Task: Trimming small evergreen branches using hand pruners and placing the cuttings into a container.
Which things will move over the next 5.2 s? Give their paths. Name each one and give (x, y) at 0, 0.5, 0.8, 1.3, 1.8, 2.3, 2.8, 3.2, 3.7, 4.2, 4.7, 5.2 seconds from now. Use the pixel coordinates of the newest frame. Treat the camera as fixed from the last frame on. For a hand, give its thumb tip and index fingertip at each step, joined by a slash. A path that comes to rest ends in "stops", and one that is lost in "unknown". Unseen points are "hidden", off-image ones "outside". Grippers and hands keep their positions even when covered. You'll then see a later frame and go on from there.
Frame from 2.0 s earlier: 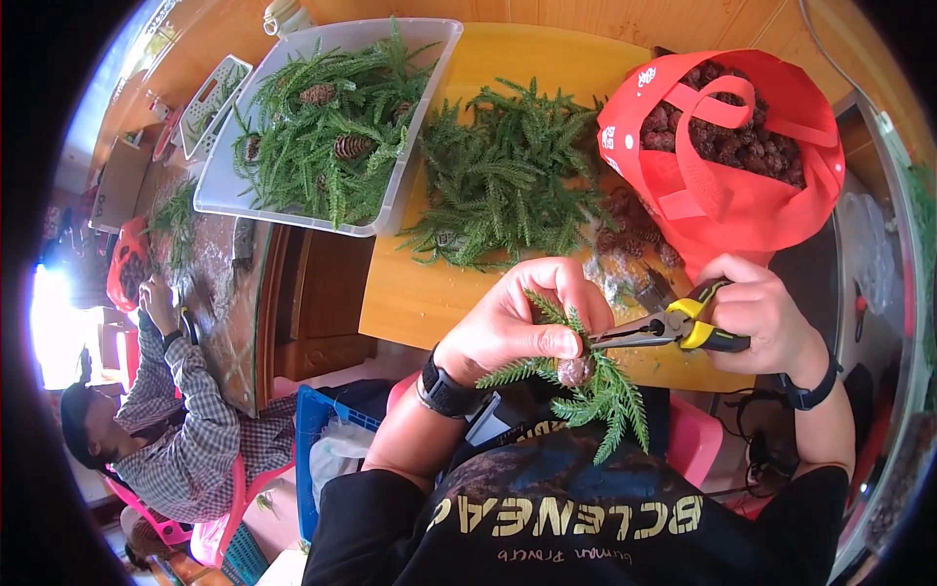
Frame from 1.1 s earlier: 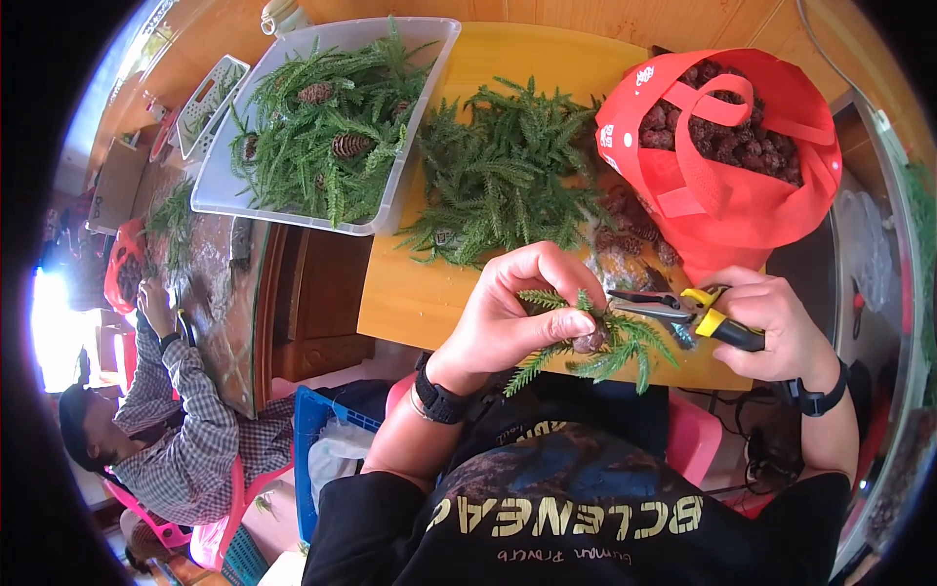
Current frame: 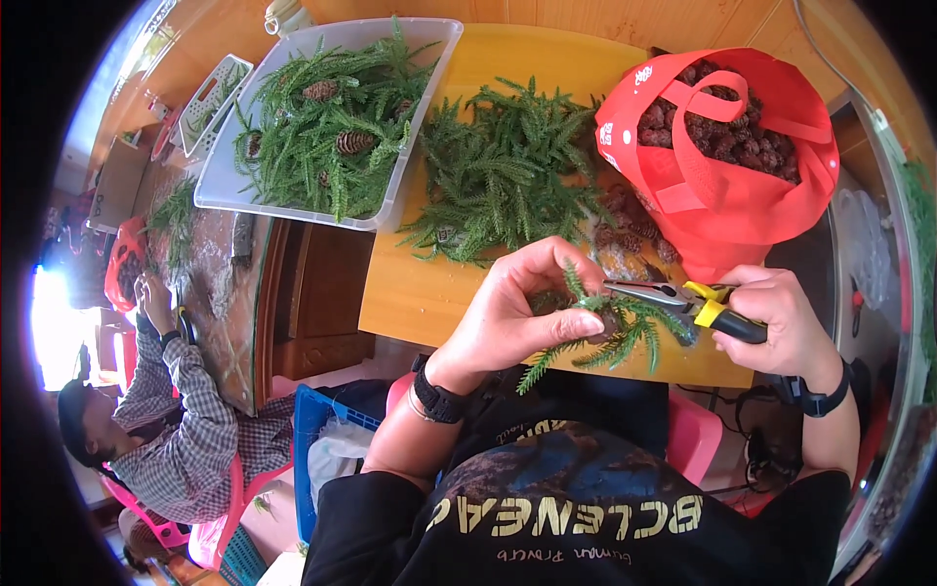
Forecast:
yellow and black needle-nose pliers: (700, 306) (699, 306) (698, 301) (741, 302) (725, 322) (738, 325) (691, 332) (692, 335) (702, 339) (707, 321) (708, 318) (709, 307)
evergreen sprig with attached pine cone: (600, 322) (599, 313) (599, 311) (579, 285) (586, 285) (601, 319) (592, 375) (597, 374) (595, 374) (603, 338) (602, 329) (606, 325)
left hand: (602, 320)/(587, 291) (606, 324)/(595, 294) (603, 318)/(596, 293) (565, 291)/(556, 261) (580, 295)/(562, 269) (593, 325)/(591, 298) (586, 368)/(596, 343) (593, 367)/(595, 344) (598, 366)/(595, 351) (608, 354)/(599, 324) (604, 339)/(607, 313) (609, 334)/(615, 310)
right hand: (723, 339)/(748, 328) (722, 336)/(740, 332) (730, 348)/(728, 332) (748, 347)/(760, 338) (731, 357)/(751, 352) (735, 371)/(747, 350) (711, 379)/(722, 352) (714, 364)/(725, 347) (726, 358)/(751, 345) (731, 355)/(741, 337) (729, 347)/(748, 336) (732, 345)/(745, 331)

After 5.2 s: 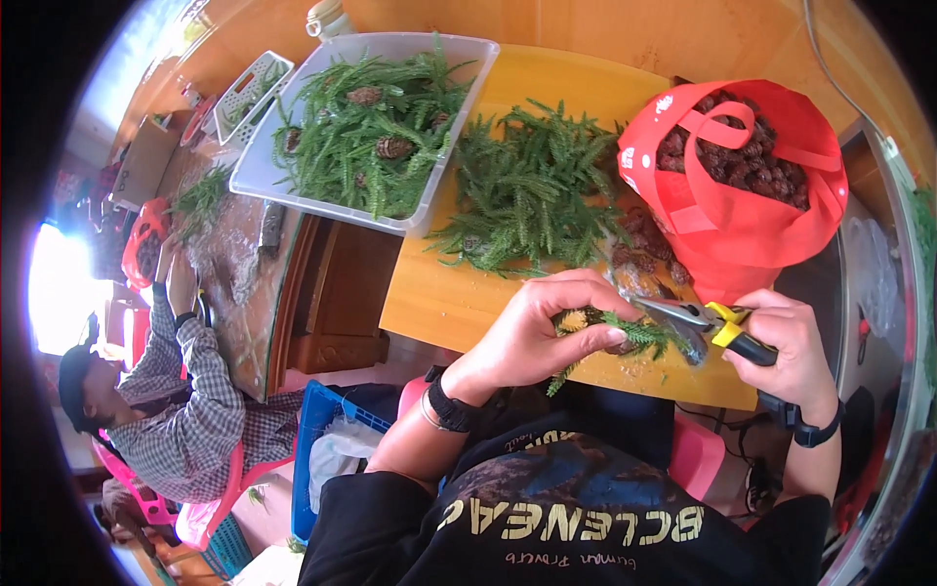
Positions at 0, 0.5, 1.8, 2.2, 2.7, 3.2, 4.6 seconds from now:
yellow and black needle-nose pliers: (714, 322) (752, 315) (701, 318) hidden hidden hidden hidden
evergreen sprig with attached pine cone: (618, 335) (418, 194) (335, 135) stops
left hand: (620, 340)/(627, 319) (396, 194)/(389, 168) (586, 261)/(577, 222) (570, 251)/(569, 238) (612, 272)/(617, 260) (616, 265)/(617, 249) (588, 309)/(591, 276)
right hand: (735, 359)/(748, 346) (761, 350)/(780, 346) (717, 347)/(733, 336) (676, 298)/(684, 292) (647, 271)/(654, 267) (650, 278)/(657, 268) (660, 290)/(658, 284)

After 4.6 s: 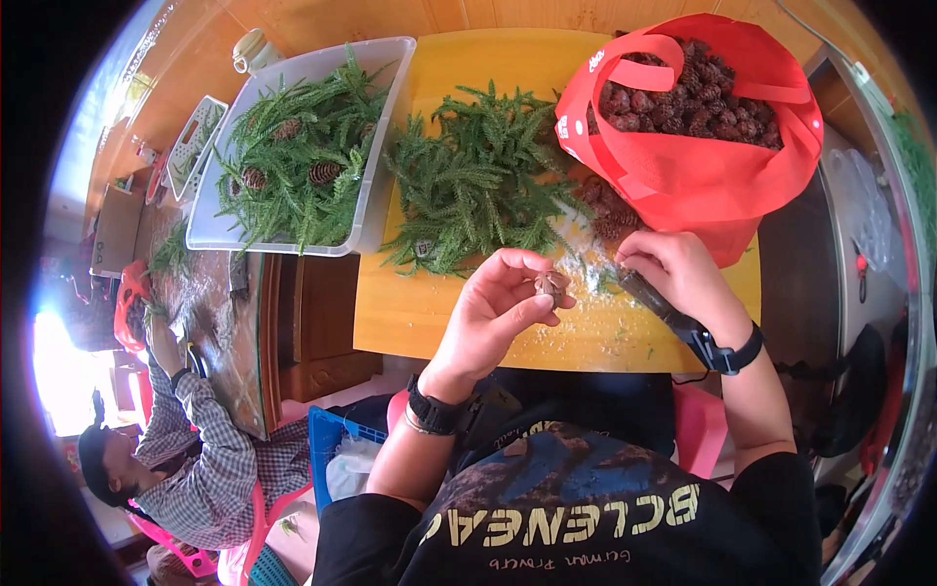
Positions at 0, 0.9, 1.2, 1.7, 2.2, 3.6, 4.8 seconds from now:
small brown pine cone: (550, 286) (574, 310) (579, 311) (577, 316) (572, 328) hidden (579, 312)
left hand: (547, 300)/(545, 263) (581, 343)/(561, 290) (585, 342)/(568, 289) (565, 321)/(578, 293) (554, 327)/(574, 309) (579, 358)/(576, 350) (572, 311)/(573, 292)
right hand: (630, 263)/(628, 256) (610, 327)/(609, 310) (611, 316)/(615, 304) (610, 317)/(616, 302) (612, 321)/(616, 309) (614, 354)/(550, 337) (648, 298)/(644, 225)

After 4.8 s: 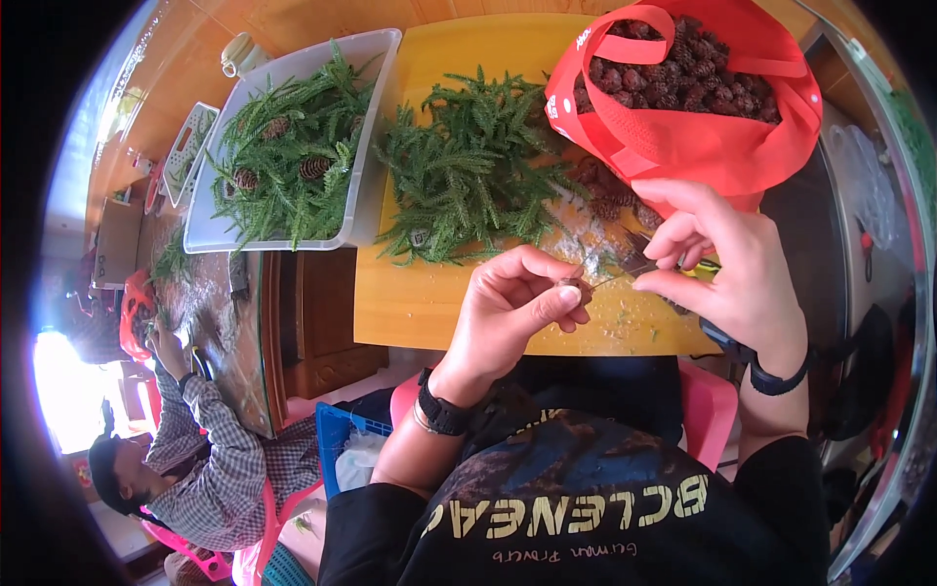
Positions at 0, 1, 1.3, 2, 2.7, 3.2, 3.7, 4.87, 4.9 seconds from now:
yellow and black needle-nose pliers: (697, 267) (697, 267) (697, 267) (697, 267) (697, 267) (697, 267) (679, 262) (700, 288) (691, 290)
small brown pine cone: (575, 293) (588, 307) (588, 315) (587, 299) (587, 295) (578, 282) (555, 273) stops
thin piece of wire: (603, 281) (618, 288) (605, 298) (592, 273) (597, 270) (580, 260) (563, 250) stops
left hand: (568, 292)/(568, 273) (572, 309)/(580, 288) (571, 318)/(582, 295) (599, 314)/(589, 288) (592, 302)/(587, 285) (570, 290)/(567, 269) (537, 269)/(547, 251) (535, 268)/(539, 246) (537, 270)/(540, 246)
right hand: (646, 277)/(638, 201) (610, 301)/(594, 268) (603, 315)/(598, 289) (602, 294)/(617, 284) (605, 296)/(623, 286) (685, 293)/(699, 256) (696, 307)/(699, 266) (723, 337)/(720, 315) (718, 339)/(716, 316)

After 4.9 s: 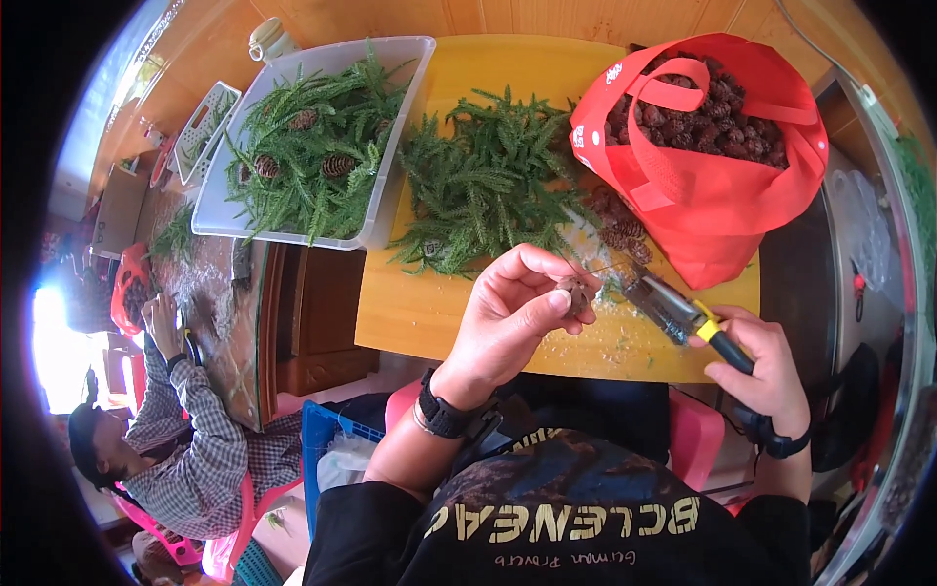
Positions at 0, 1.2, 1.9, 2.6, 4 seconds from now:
yellow and black needle-nose pliers: (703, 322) (673, 330) (673, 322) (669, 317) (685, 287)
small brown pine cone: (572, 296) (582, 308) (583, 285) (582, 280) (553, 266)
thin piece of wire: (587, 272) (581, 278) (584, 255) (581, 249) hidden
left hand: (557, 292)/(561, 270) (573, 309)/(570, 293) (568, 282)/(570, 256) (571, 281)/(570, 261) (553, 276)/(548, 238)
right hand: (714, 370)/(713, 348) (678, 371)/(710, 360) (672, 361)/(698, 351) (673, 358)/(688, 345) (691, 323)/(707, 312)

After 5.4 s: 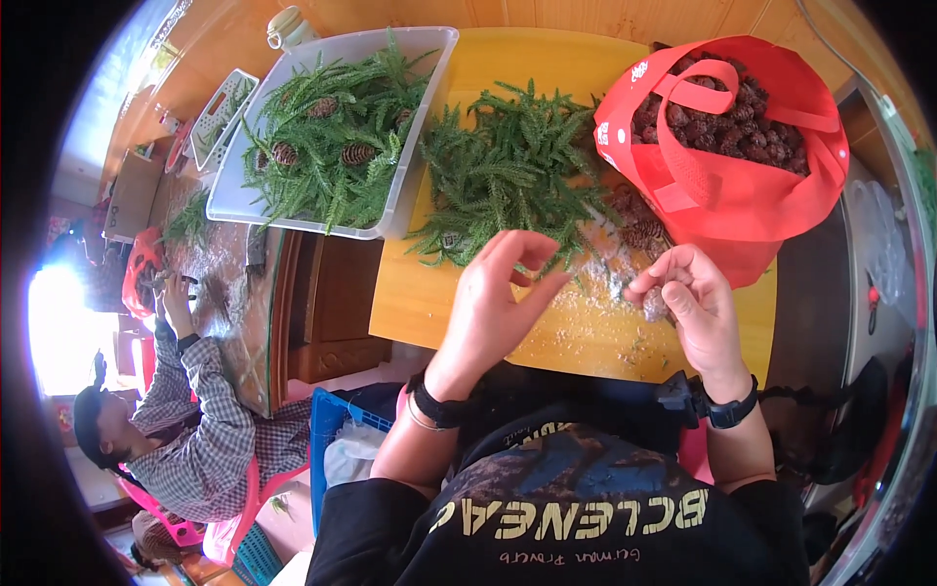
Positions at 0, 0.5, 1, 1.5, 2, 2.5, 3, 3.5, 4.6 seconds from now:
small brown pine cone: (656, 305) (665, 317) (659, 297) (652, 284) (656, 306) (673, 309) (673, 307) (669, 300) (662, 308)
branched evergreen sprig: hidden (568, 243) (568, 224) (583, 260) (589, 289) (601, 305) (605, 305) (607, 307) (608, 292)
left hand: (564, 284)/(554, 250) (579, 264)/(567, 241) (534, 238)/(518, 213) (515, 249)/(531, 226) (602, 328)/(585, 232) (588, 302)/(588, 279) (589, 300)/(586, 280) (589, 296)/(595, 288) (599, 305)/(588, 252)
right hand: (668, 286)/(654, 273) (665, 291)/(649, 284) (653, 275)/(643, 269) (617, 285)/(620, 250) (624, 300)/(622, 273) (622, 319)/(631, 286) (634, 311)/(637, 287) (634, 304)/(641, 278) (633, 307)/(630, 288)

